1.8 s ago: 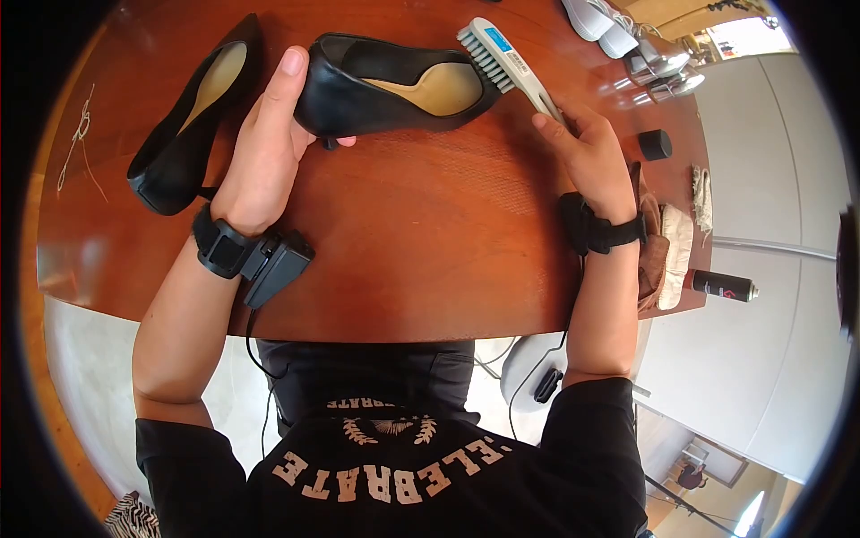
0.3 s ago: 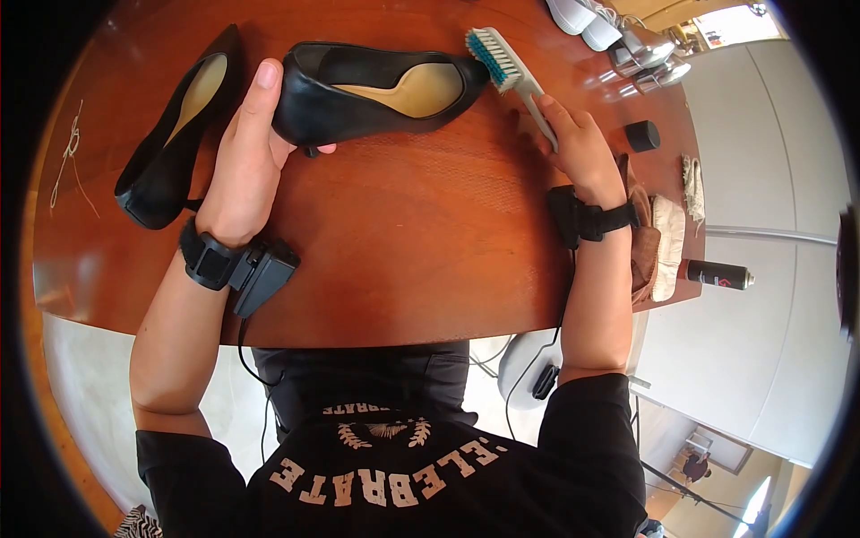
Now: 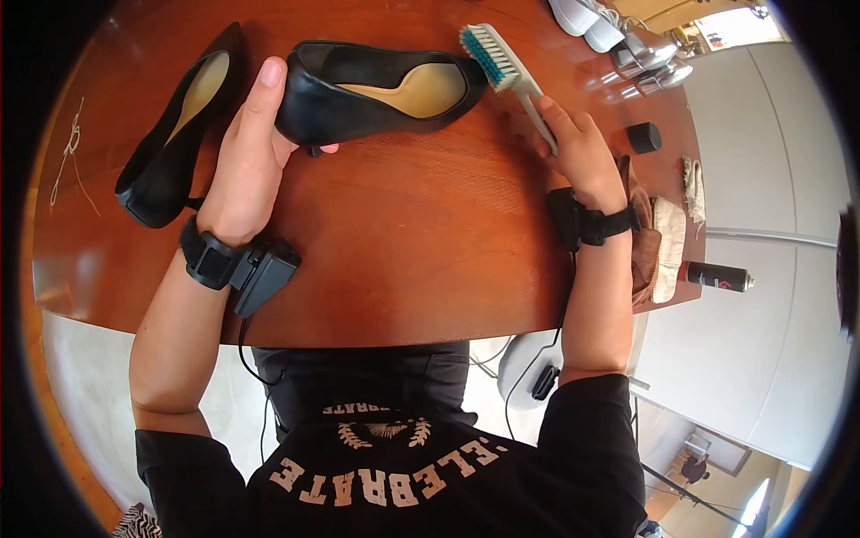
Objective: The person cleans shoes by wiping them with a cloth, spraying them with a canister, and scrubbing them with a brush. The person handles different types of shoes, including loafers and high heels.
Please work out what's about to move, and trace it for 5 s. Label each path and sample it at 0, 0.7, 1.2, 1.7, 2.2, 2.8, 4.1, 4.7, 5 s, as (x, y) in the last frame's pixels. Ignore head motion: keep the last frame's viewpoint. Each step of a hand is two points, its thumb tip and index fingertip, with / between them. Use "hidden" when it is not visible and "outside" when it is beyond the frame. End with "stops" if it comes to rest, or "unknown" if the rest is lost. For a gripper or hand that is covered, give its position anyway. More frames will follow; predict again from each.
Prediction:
black high-heeled shoe: (376, 91) (375, 92) (374, 91) (371, 90) (374, 91) (374, 90) (385, 118) stops
white shoe brush with blue bristles: (513, 75) (509, 71) (508, 71) (507, 71) (506, 73) (514, 71) (522, 67) (528, 55) (536, 63)
left hand: (265, 56)/(339, 82) (266, 58)/(336, 83) (264, 62)/(337, 79) (266, 55)/(337, 83) (266, 57)/(339, 92) (268, 55)/(342, 91) (320, 129)/(356, 79) (343, 162)/(363, 81) (338, 159)/(363, 81)
right hand: (540, 98)/(524, 123) (539, 96)/(518, 110) (537, 96)/(525, 122) (539, 96)/(536, 139) (537, 100)/(535, 140) (537, 100)/(534, 142) (557, 96)/(529, 102) (556, 101)/(557, 86) (558, 101)/(559, 88)

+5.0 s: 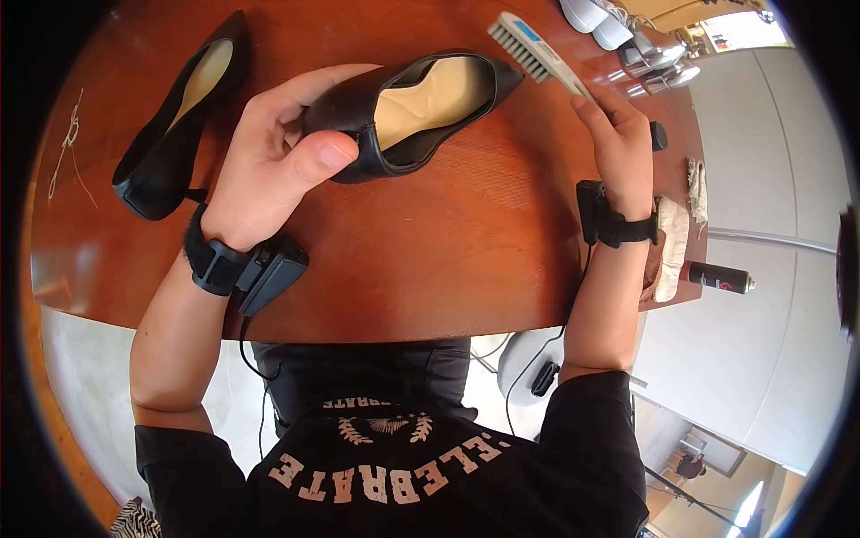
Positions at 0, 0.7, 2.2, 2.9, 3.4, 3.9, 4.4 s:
black high-heeled shoe: (403, 113) (416, 131) (384, 54) stops
white shoe brush with blue bristles: (548, 59) (537, 55) (569, 47) (529, 58) (530, 61) (540, 65) (531, 59)
left hand: (354, 151)/(376, 72) (389, 237)/(394, 89) (271, 33)/(341, 59) (268, 39)/(343, 79) stops
right hand: (570, 99)/(570, 85) (567, 103)/(571, 80) (582, 88)/(583, 76) (541, 102)/(547, 98) stops

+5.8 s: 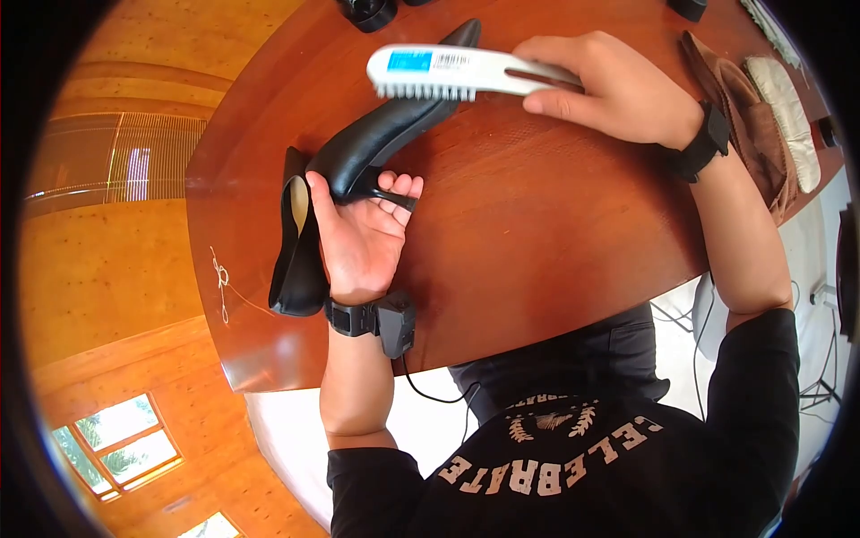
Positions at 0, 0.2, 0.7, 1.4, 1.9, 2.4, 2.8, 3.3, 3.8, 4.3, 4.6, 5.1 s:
black high-heeled shoe: (394, 124) (396, 120) (396, 135) (380, 136) (385, 130) (387, 121) (389, 119) (380, 123) (387, 137) (374, 125) (388, 110) (369, 132)
white shoe brush with blue bristles: (468, 71) (500, 28) (456, 84) (470, 86) (478, 72) (481, 46) (461, 66) (486, 21) (508, 21) (485, 29) (457, 125) (461, 86)
left hand: (304, 174)/(373, 163) (301, 176)/(373, 161) (294, 188)/(372, 150) (295, 184)/(381, 151) (296, 181)/(378, 150) (301, 180)/(368, 154) (304, 183)/(368, 156) (291, 187)/(364, 155) (312, 203)/(362, 159) (289, 185)/(353, 153) (300, 180)/(371, 144) (302, 178)/(379, 142)
right hand: (530, 91)/(530, 65) (543, 55)/(552, 43) (528, 111)/(517, 77) (538, 98)/(503, 54) (549, 79)/(515, 36) (539, 65)/(537, 41) (521, 89)/(517, 53) (524, 53)/(534, 35) (546, 40)/(563, 26) (534, 56)/(530, 24) (538, 121)/(487, 85) (540, 93)/(488, 50)

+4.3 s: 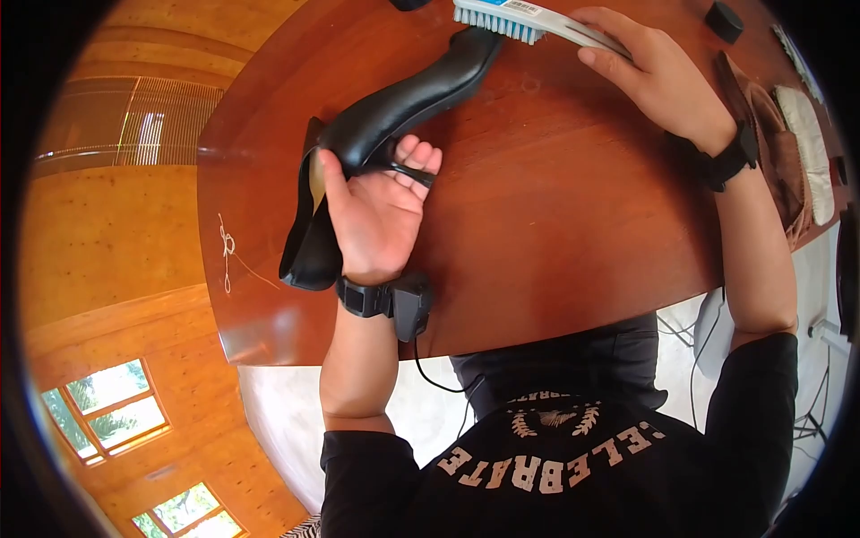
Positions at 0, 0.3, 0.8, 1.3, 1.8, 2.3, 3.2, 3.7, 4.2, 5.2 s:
black high-heeled shoe: (413, 101) (427, 87) (406, 107) (436, 95) (440, 93) (443, 91) (411, 123) (442, 99) (434, 92) (427, 100)
white shoe brush with blue bristles: (537, 20) (500, 111) (508, 73) (511, 42) (549, 17) (562, 19) (485, 90) (504, 58) (567, 15) (565, 7)
left hand: (316, 153)/(387, 126) (327, 148)/(406, 119) (331, 146)/(415, 119) (343, 149)/(416, 134) (343, 150)/(416, 138) (343, 148)/(415, 137) (338, 147)/(425, 130) (342, 147)/(434, 132) (339, 148)/(419, 133) (330, 150)/(408, 130)
right hand: (584, 54)/(582, 23) (579, 117)/(536, 75) (585, 91)/(541, 41) (579, 77)/(552, 29) (589, 57)/(583, 39) (595, 51)/(593, 40) (564, 121)/(522, 66) (578, 92)/(542, 41) (602, 46)/(596, 30) (599, 31)/(603, 24)

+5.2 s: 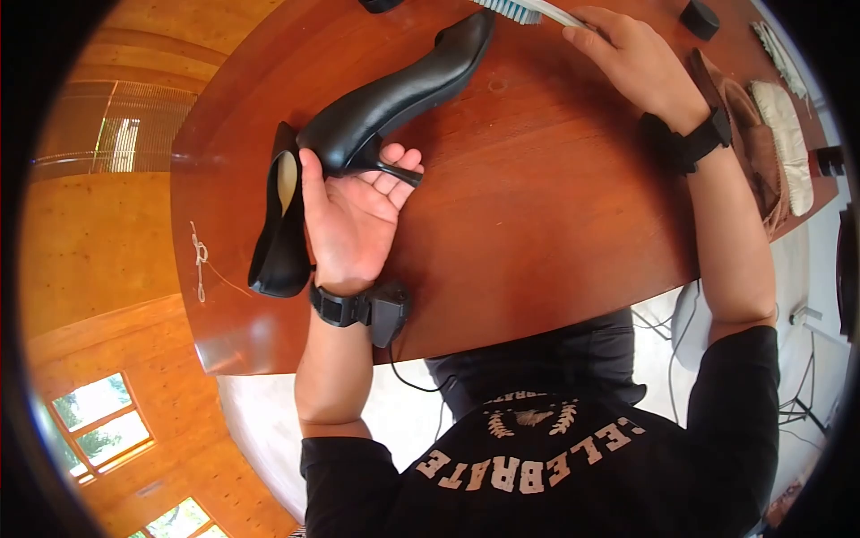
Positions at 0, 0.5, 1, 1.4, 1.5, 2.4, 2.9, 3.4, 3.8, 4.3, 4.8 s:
black high-heeled shoe: (392, 102) (388, 135) (496, 168) (489, 175) (484, 171) (486, 170) (487, 174) (482, 157) (489, 172) (462, 197) (402, 105)
white shoe brush with blue bristles: (535, 7) outside outside (497, 58) (497, 46) (487, 35) (469, 81) (504, 18) (465, 114) (456, 131) (470, 155)
left hand: (296, 154)/(373, 133) (381, 201)/(344, 121) (499, 288)/(510, 183) (493, 284)/(500, 178) (493, 284)/(495, 174) (498, 280)/(501, 176) (500, 282)/(503, 179) (491, 284)/(481, 165) (500, 279)/(436, 203) (484, 259)/(408, 191) (432, 195)/(352, 135)
right hand: (568, 30)/(573, 23) outside (585, 6)/outside (568, 67)/(542, 34) (566, 55)/(545, 26) (553, 61)/(536, 22) (542, 110)/(507, 56) (559, 42)/(556, 20) (541, 129)/(509, 74) (578, 127)/(515, 83) (585, 160)/(523, 94)

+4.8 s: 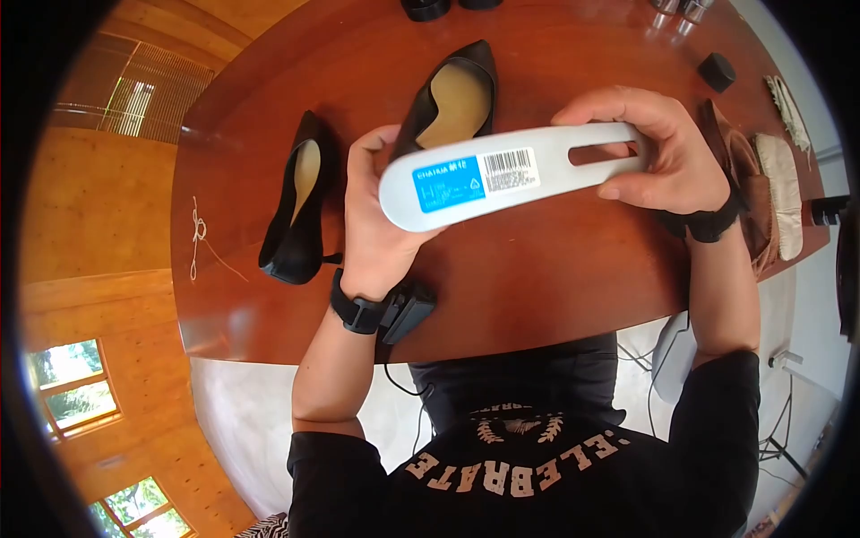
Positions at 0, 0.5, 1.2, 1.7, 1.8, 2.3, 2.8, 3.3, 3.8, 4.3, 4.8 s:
black high-heeled shoe: (446, 114) (402, 107) (414, 106) (411, 106) (413, 104) (413, 110) (433, 122) (430, 121) (431, 119) (415, 111) (412, 110)
white shoe brush with blue bristles: (511, 171) (516, 114) (517, 81) (525, 62) (540, 54) (540, 53) (553, 54) (550, 58) (568, 52) (536, 70) (527, 74)
left hand: (463, 203)/(391, 134) (318, 142)/(400, 128) (320, 149)/(394, 138) (321, 147)/(399, 141) (321, 146)/(400, 140) (327, 143)/(406, 139) stops
right hand: (608, 191)/(567, 126) (583, 142)/(551, 94) (572, 114)/(561, 88) (577, 96)/(573, 97) (582, 93)/(584, 97) (583, 90)/(581, 88) (589, 89)/(595, 94) (586, 93)/(589, 91) (597, 86)/(603, 80) (576, 119)/(578, 105) (574, 118)/(572, 103)

